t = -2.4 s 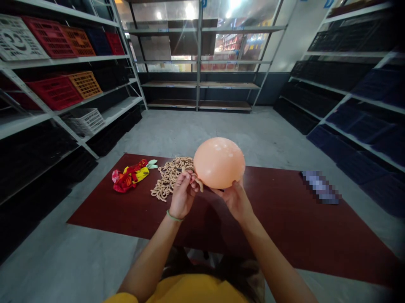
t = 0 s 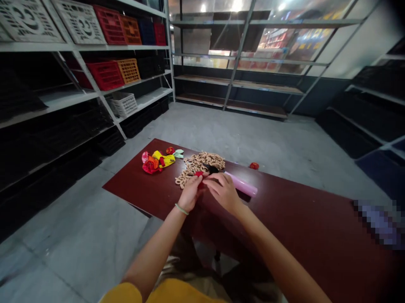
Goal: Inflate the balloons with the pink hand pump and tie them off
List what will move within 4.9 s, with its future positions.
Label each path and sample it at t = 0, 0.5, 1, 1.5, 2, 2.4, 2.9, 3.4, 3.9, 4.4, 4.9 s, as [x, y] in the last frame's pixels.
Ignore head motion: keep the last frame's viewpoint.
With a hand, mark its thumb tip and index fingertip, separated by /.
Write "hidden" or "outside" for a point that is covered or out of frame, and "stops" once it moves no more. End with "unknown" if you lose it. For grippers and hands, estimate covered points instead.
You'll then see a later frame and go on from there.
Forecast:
red Hello Kitty balloon: [201, 174] [201, 178] [187, 177] [189, 179] [185, 179] [181, 178] [190, 171] [178, 164] [179, 162] [198, 173] [175, 170]
pink hand pump: [235, 182] [237, 188] [232, 218] [229, 219] [216, 213] [232, 232] [228, 230] [233, 238] [233, 244] [228, 238] [233, 248]
left hand: [203, 175]/[206, 175] [210, 181]/[207, 173] [193, 176]/[190, 169] [197, 177]/[194, 171] [193, 180]/[198, 183] [189, 180]/[194, 184] [202, 183]/[207, 189] [190, 173]/[194, 179] [186, 171]/[190, 177] [202, 187]/[205, 193] [187, 181]/[191, 186]
right hand: [212, 185]/[204, 181] [240, 197]/[240, 186] [238, 228]/[233, 208] [237, 228]/[232, 208] [224, 221]/[221, 205] [240, 238]/[237, 220] [231, 233]/[234, 214] [237, 241]/[238, 222] [236, 252]/[237, 229] [227, 243]/[228, 225] [234, 254]/[234, 233]

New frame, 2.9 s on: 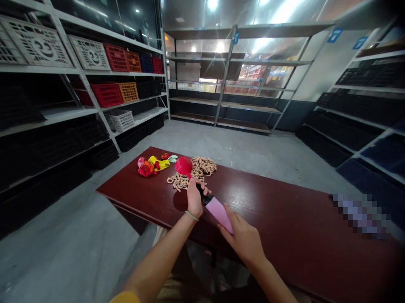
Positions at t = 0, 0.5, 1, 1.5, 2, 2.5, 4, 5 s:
red Hello Kitty balloon: [184, 166] [173, 160] [173, 159] [191, 168] [170, 166] [168, 159] [165, 161] [178, 160]
pink hand pump: [218, 211] [223, 218] [221, 224] [215, 218] [221, 229] [225, 230] [228, 228] [224, 221]
left hand: [195, 176]/[199, 182] [184, 168]/[188, 174] [180, 168]/[184, 173] [195, 180]/[197, 186] [181, 176]/[184, 181] [179, 171]/[182, 176] [179, 171]/[182, 176] [189, 175]/[192, 180]
right hand: [223, 222]/[224, 203] [229, 229]/[229, 211] [228, 240]/[228, 218] [220, 231]/[220, 215] [227, 241]/[227, 224] [232, 245]/[230, 225] [235, 243]/[232, 223] [229, 231]/[226, 218]

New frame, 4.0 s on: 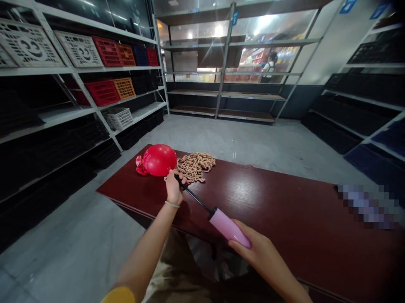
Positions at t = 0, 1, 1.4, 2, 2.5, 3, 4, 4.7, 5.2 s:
red Hello Kitty balloon: [160, 160] [172, 159] [170, 157] [186, 158] [178, 160] [168, 158] [176, 157] [170, 157] [170, 158]
pink hand pump: [225, 226] [221, 218] [219, 222] [212, 212] [215, 212] [223, 218] [219, 214] [221, 217] [225, 226]
left hand: [174, 169]/[178, 174] [185, 173]/[188, 178] [178, 170]/[182, 175] [185, 173]/[189, 178] [189, 176]/[194, 182] [183, 169]/[188, 174] [191, 171]/[194, 175] [190, 171]/[193, 175] [185, 168]/[190, 173]
right hand: [232, 240]/[229, 220] [225, 229]/[224, 215] [224, 235]/[223, 215] [217, 225]/[217, 208] [219, 224]/[220, 210] [228, 229]/[227, 213] [224, 225]/[224, 212] [225, 230]/[224, 215] [230, 240]/[228, 222]

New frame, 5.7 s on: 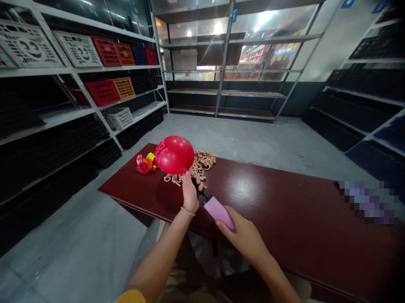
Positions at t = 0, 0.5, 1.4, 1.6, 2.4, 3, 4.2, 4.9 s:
red Hello Kitty balloon: [175, 155] [178, 158] [174, 154] [171, 155] [221, 171] [234, 202] [182, 202] [193, 201]
pink hand pump: [218, 211] [220, 208] [217, 174] stops
left hand: [189, 171]/[193, 175] [188, 169]/[192, 173] [181, 173]/[184, 177] [181, 173]/[185, 177] [208, 194]/[205, 204] [208, 189]/[207, 196] [166, 178]/[167, 181] [183, 176]/[184, 180]
right hand: [220, 221]/[221, 209] [223, 220]/[224, 203] [221, 181]/[222, 170] [221, 181]/[222, 169] [212, 192]/[200, 183] [220, 193]/[212, 191] unknown

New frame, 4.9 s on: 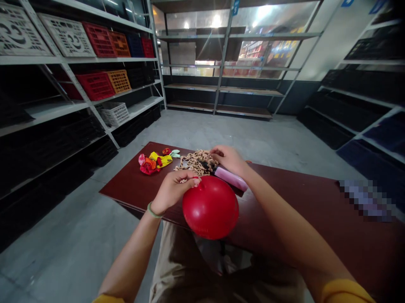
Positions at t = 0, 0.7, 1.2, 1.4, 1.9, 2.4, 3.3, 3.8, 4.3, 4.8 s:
red Hello Kitty balloon: [211, 207] [264, 219] [266, 223] [260, 225] [247, 213] [246, 211] [244, 207] [243, 209] [248, 213] [244, 216]
beige curly balloon tie: [211, 153] [240, 183] [233, 196] [231, 194] [235, 192] [244, 190] [243, 190] [245, 192] [246, 192] [243, 196]
left hand: [199, 180]/[199, 184] [241, 182]/[240, 186] [238, 180]/[235, 184] [235, 179]/[232, 181] [236, 181]/[231, 183] [232, 189]/[230, 190] [236, 190]/[231, 187] [239, 195]/[231, 197] [240, 197]/[227, 200] [242, 206]/[228, 205]
right hand: [212, 155]/[210, 156] [249, 180]/[243, 184] [252, 182]/[245, 185] [246, 191]/[238, 192] [234, 198]/[240, 195] [255, 194]/[253, 197] [253, 194]/[252, 196] [253, 194]/[252, 197] [254, 194]/[251, 195] [252, 200]/[243, 198]

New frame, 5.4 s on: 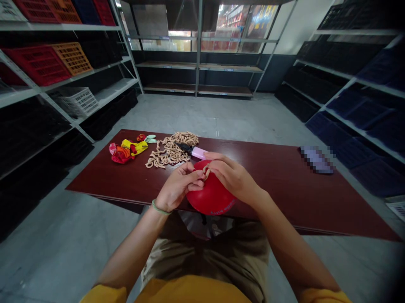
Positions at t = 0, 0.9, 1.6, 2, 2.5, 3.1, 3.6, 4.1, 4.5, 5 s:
red Hello Kitty balloon: [210, 189] [207, 187] [207, 186] [211, 191] [210, 191] [211, 190] [217, 194] stops
beige curly balloon tie: [206, 171] [195, 167] [197, 180] [196, 179] [195, 176] [192, 174] [195, 176] [197, 175] [198, 172] [196, 170]
left hand: [203, 172]/[194, 174] [196, 171]/[195, 170] [196, 174]/[192, 174] [199, 177]/[193, 175] [194, 176]/[193, 174] [192, 170]/[193, 169] [196, 172]/[196, 172] [197, 171]/[197, 170] [198, 169]/[198, 166] [197, 167]/[195, 165]
right hand: [214, 171]/[205, 171] [204, 172]/[204, 171] [208, 183]/[204, 186] [201, 175]/[200, 176] [199, 173]/[202, 176] [200, 172]/[198, 174] [202, 168]/[200, 171] [203, 169]/[201, 171] [205, 167]/[204, 169] [211, 169]/[209, 169]

